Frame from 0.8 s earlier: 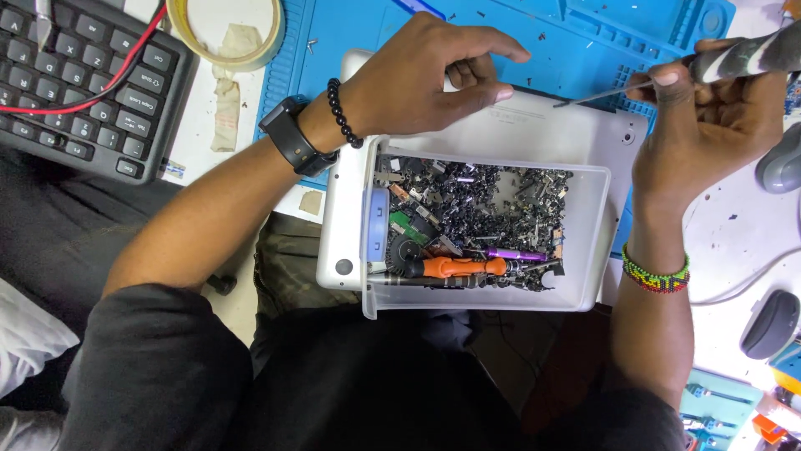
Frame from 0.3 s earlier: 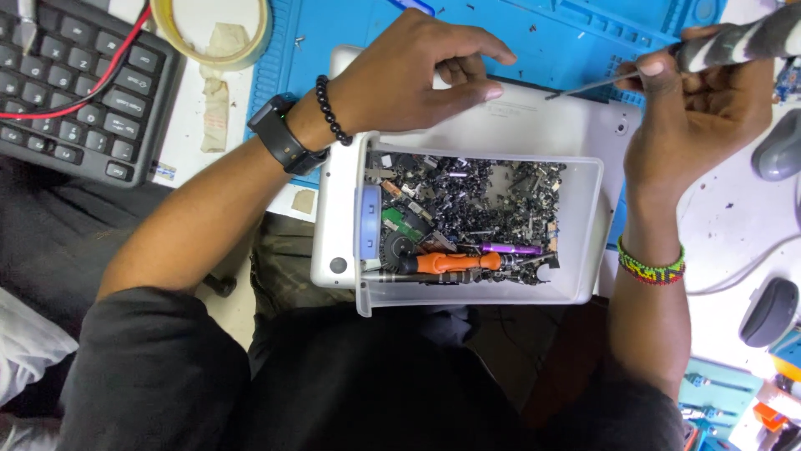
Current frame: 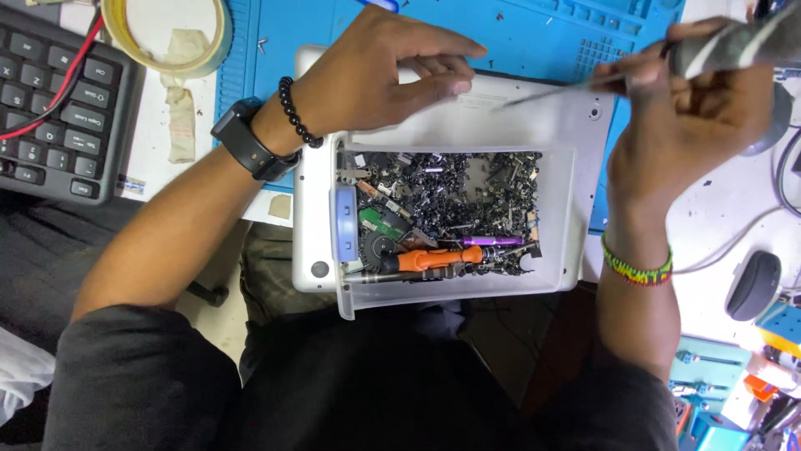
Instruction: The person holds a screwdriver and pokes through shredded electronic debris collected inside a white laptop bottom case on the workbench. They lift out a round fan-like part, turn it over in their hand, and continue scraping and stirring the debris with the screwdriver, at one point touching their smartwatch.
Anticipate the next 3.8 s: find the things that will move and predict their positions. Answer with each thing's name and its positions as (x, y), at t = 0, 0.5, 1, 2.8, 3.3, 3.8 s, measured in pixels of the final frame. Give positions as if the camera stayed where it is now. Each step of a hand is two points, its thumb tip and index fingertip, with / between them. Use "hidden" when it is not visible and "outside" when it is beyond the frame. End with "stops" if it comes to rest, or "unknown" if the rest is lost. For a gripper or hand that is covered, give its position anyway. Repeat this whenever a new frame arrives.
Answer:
screwdriver with black-and-white striped handle: (670, 60) (641, 118) (652, 90) (576, 101) (550, 105) hidden
left hand: (469, 95)/(484, 57) (464, 94)/(467, 94) (493, 267)/(518, 214) (514, 269)/(534, 212) (478, 234)/(516, 213) (451, 238)/(454, 233)
right hand: (645, 44)/(672, 44) (613, 112)/(641, 96) (670, 75)/(651, 70) (614, 69)/(625, 73) (605, 73)/(610, 86) unknown

